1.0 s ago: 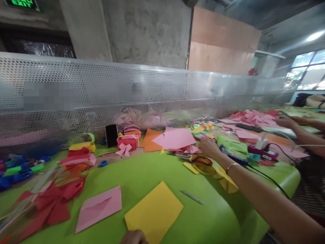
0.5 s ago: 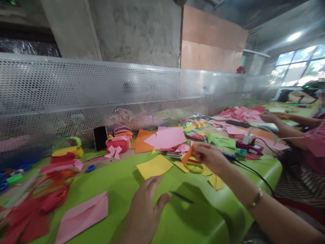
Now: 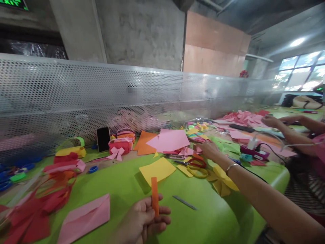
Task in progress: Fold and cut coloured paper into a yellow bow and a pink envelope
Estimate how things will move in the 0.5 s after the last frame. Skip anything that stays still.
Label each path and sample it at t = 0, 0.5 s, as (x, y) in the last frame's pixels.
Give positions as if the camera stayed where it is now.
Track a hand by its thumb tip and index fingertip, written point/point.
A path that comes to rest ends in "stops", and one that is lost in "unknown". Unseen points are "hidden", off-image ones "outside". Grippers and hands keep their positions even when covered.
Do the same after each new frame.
right hand: (197, 146)/(198, 143) (185, 150)/(184, 148)

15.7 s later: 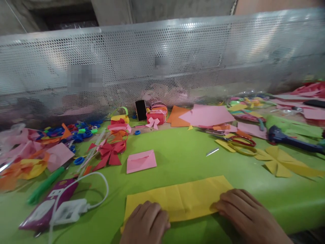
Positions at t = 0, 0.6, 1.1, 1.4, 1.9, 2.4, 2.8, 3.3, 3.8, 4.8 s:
right hand: (225, 209)/(215, 209) (221, 194)/(229, 201) (202, 210)/(197, 199) (233, 222)/(213, 201) (202, 231)/(192, 204) (204, 231)/(194, 209) (173, 228)/(163, 213) (236, 227)/(226, 201) (236, 225)/(223, 203) (213, 192)/(216, 197)

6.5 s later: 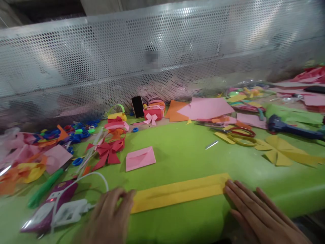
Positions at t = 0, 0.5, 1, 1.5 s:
yellow paper sheet: (177, 192) (180, 199) (181, 196) (181, 196)
left hand: (130, 206)/(136, 196) (172, 218)/(173, 209) (166, 198)/(167, 199) (161, 198)/(156, 198)
right hand: (235, 216)/(225, 188) (222, 206)/(205, 197) (214, 186)/(208, 187) (211, 192)/(197, 185)

